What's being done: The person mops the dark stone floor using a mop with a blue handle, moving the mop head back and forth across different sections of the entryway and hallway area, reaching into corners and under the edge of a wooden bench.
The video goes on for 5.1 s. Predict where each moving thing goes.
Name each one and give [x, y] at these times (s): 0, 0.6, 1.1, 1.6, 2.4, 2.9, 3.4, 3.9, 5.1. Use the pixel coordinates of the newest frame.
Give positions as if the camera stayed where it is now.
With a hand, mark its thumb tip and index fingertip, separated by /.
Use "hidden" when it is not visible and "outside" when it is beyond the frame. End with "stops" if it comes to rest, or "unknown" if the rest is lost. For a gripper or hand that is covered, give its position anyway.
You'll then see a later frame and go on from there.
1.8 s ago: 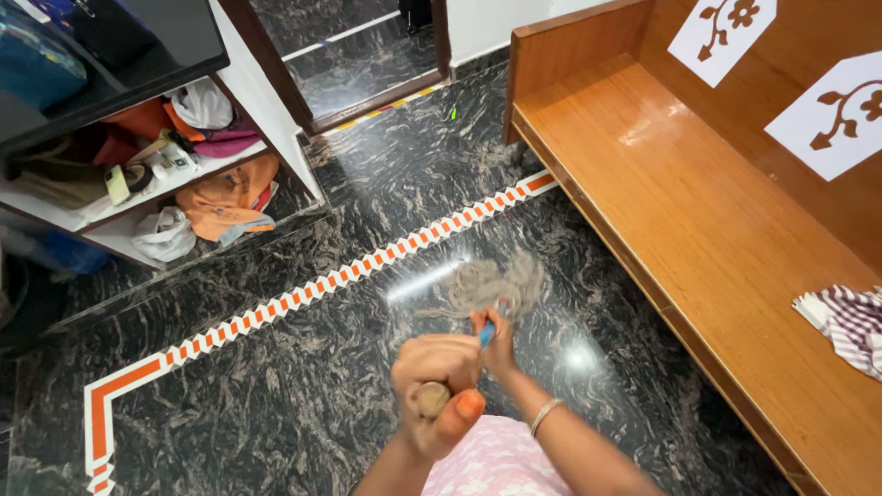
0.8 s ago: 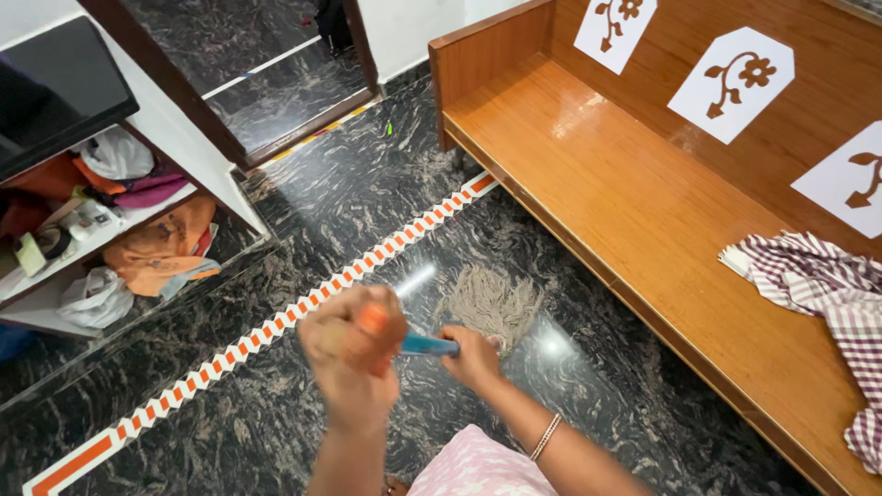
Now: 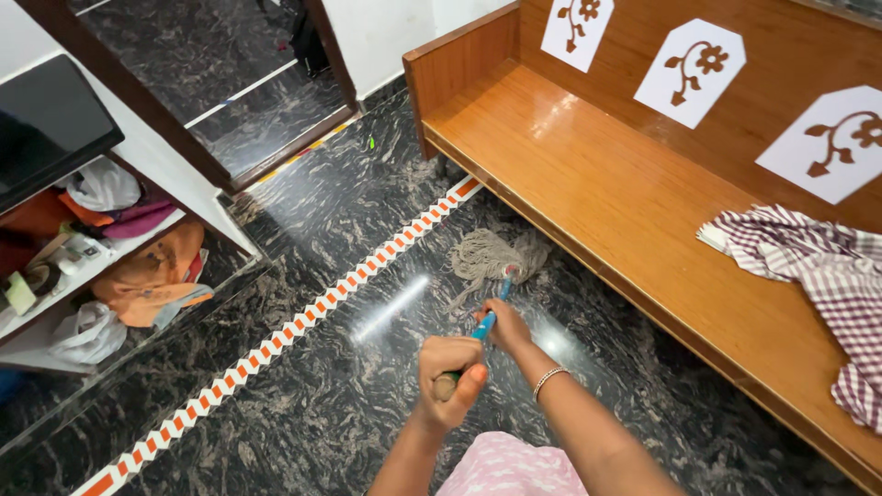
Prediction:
string mop with blue handle: [496, 303] [442, 431] [477, 467] [557, 460] [669, 476] outside outside outside outside
left hand: [484, 371]/[459, 382] outside outside outside outside outside outside outside outside
right hand: [474, 315]/[485, 313] [440, 408]/[450, 399] [460, 422]/[471, 422] [515, 418]/[527, 420] [597, 429]/[607, 430] [604, 464]/[608, 454] [630, 476]/[637, 479] [610, 487]/[629, 486] outside

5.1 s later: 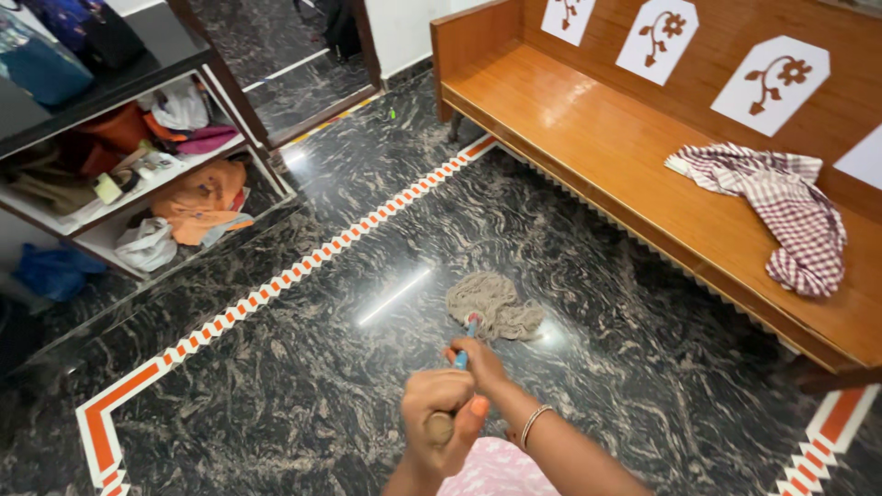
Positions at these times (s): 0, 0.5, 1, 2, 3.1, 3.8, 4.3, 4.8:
string mop with blue handle: [466, 347] [468, 298] [468, 326] [458, 300] [455, 290] [435, 275] [430, 263] [416, 251]
left hand: [483, 400]/[450, 415] [478, 350]/[467, 368] [471, 357]/[466, 380] [483, 351]/[472, 372] [519, 355]/[492, 365] [446, 303]/[434, 328] [469, 288]/[454, 312] [444, 290]/[441, 305]
right hand: [447, 355]/[456, 357] [459, 327]/[459, 320] [439, 345]/[456, 361] [445, 327]/[454, 329] [452, 316]/[462, 308] [408, 314]/[431, 320] [416, 295]/[438, 300] [406, 289]/[416, 289]

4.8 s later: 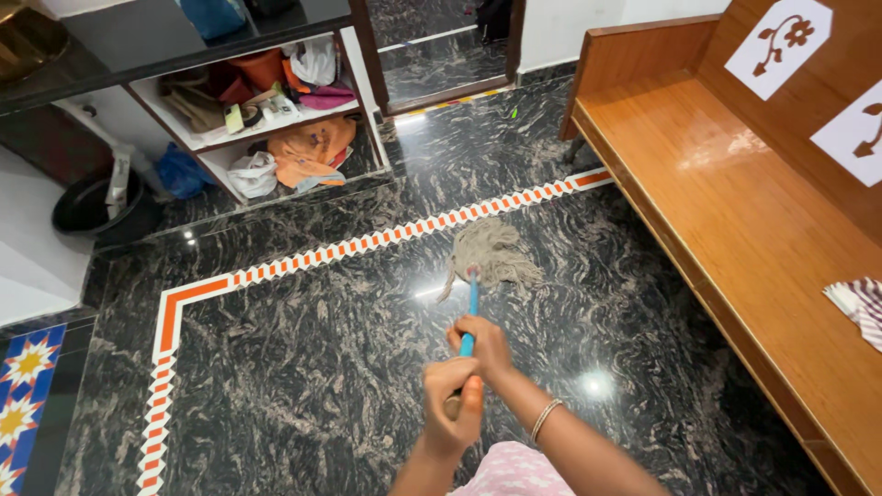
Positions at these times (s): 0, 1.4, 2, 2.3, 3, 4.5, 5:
string mop with blue handle: [473, 306] [464, 307] [462, 340] [459, 304] [420, 275] [350, 213] [363, 203]
left hand: [478, 381]/[468, 394] [491, 392]/[468, 403] [490, 476]/[458, 465] [512, 408]/[481, 419] [429, 320]/[417, 343] [341, 246]/[338, 266] [382, 247]/[374, 262]
right hand: [449, 331]/[460, 335] [442, 333]/[454, 334] [430, 366]/[456, 380] [443, 328]/[457, 339] [391, 310]/[418, 316] [334, 256]/[362, 266] [359, 242]/[372, 244]

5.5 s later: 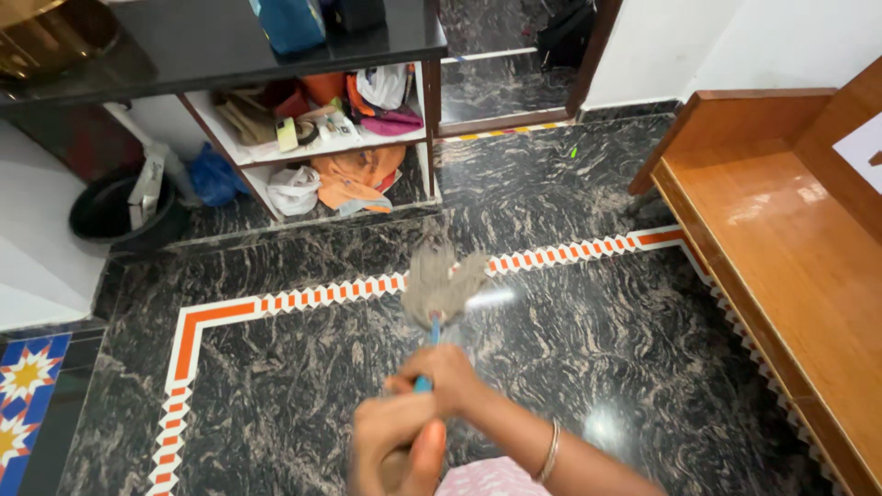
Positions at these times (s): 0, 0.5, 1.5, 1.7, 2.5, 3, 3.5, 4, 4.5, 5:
string mop with blue handle: [434, 339] [422, 358] [371, 270] [351, 285] [303, 237] [260, 211] [192, 208] [121, 280] [49, 292] outside
left hand: [419, 411]/[411, 405] [448, 475]/[418, 459] [413, 329]/[391, 346] [398, 320]/[375, 341] [359, 277]/[347, 291] [263, 151]/[245, 189] [203, 157]/[210, 178] outside/[1, 190] outside/[13, 234] outside
right hand: [392, 389]/[416, 392] [392, 402]/[426, 400] [363, 303]/[380, 308] [338, 319]/[366, 322] [314, 271]/[322, 274] [276, 221]/[283, 227] [198, 221]/[205, 219] [169, 298]/[179, 299] [108, 274]/[125, 280] [61, 324]/[77, 324]

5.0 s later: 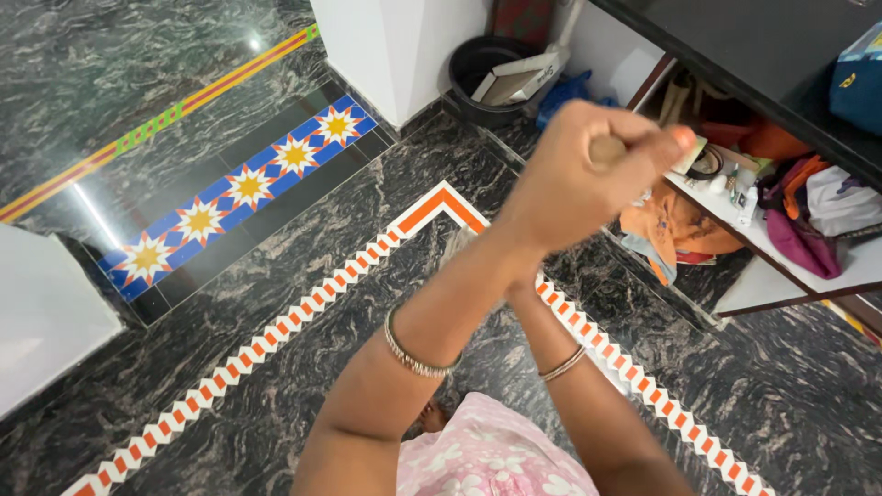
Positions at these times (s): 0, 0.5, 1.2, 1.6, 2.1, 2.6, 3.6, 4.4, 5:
string mop with blue handle: [524, 227] [517, 161] [480, 60] [455, 48] [431, 43] [419, 29] [383, 39] [335, 27] [244, 16]
left hand: [683, 144]/[667, 191] [658, 121]/[626, 143] outside outside [489, 26]/[470, 49] outside outside/[401, 12] outside/[351, 15] outside
right hand: [491, 232]/[490, 234] [515, 154]/[522, 160] [461, 89]/[462, 96] [442, 86]/[442, 92] [439, 67]/[439, 73] [407, 82]/[406, 86] [374, 72]/[367, 83] [338, 66]/[338, 54] [257, 72]/[258, 72]

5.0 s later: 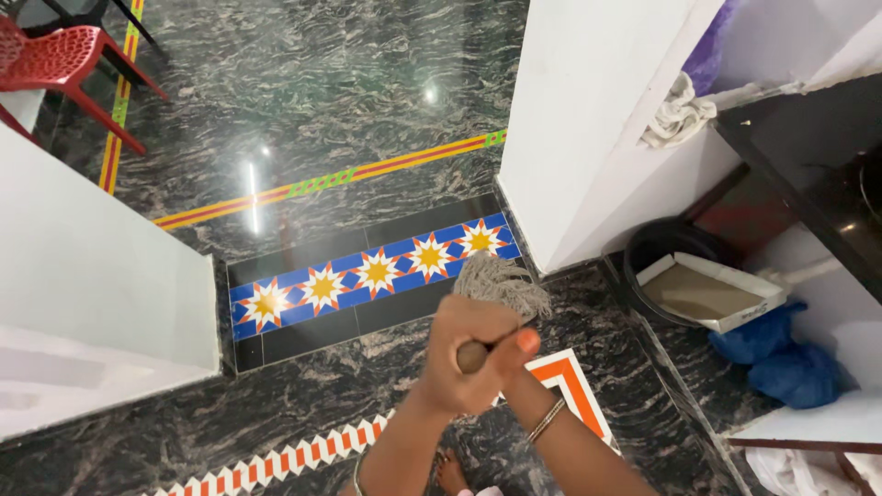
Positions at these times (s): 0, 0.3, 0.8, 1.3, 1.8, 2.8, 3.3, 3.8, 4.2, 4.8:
string mop with blue handle: [489, 310] [487, 290] [533, 229] [500, 200] [458, 179] [398, 243] [448, 208] [473, 194] [482, 178] [539, 218]
left hand: [529, 336]/[485, 364] [530, 338]/[487, 349] [604, 271]/[568, 284] [551, 238]/[524, 247] [451, 197]/[426, 209] [295, 195]/[294, 231] [427, 183]/[422, 215] [514, 172]/[464, 189] [520, 165]/[480, 186] [402, 249]/[391, 249]
right hand: [462, 312]/[463, 310] [470, 298]/[476, 295] [514, 228]/[527, 245] [489, 216]/[502, 225] [440, 194]/[456, 198] [402, 263]/[406, 264] [463, 255]/[485, 232] [481, 262]/[517, 232] [514, 261]/[549, 228] [549, 212]/[555, 234]

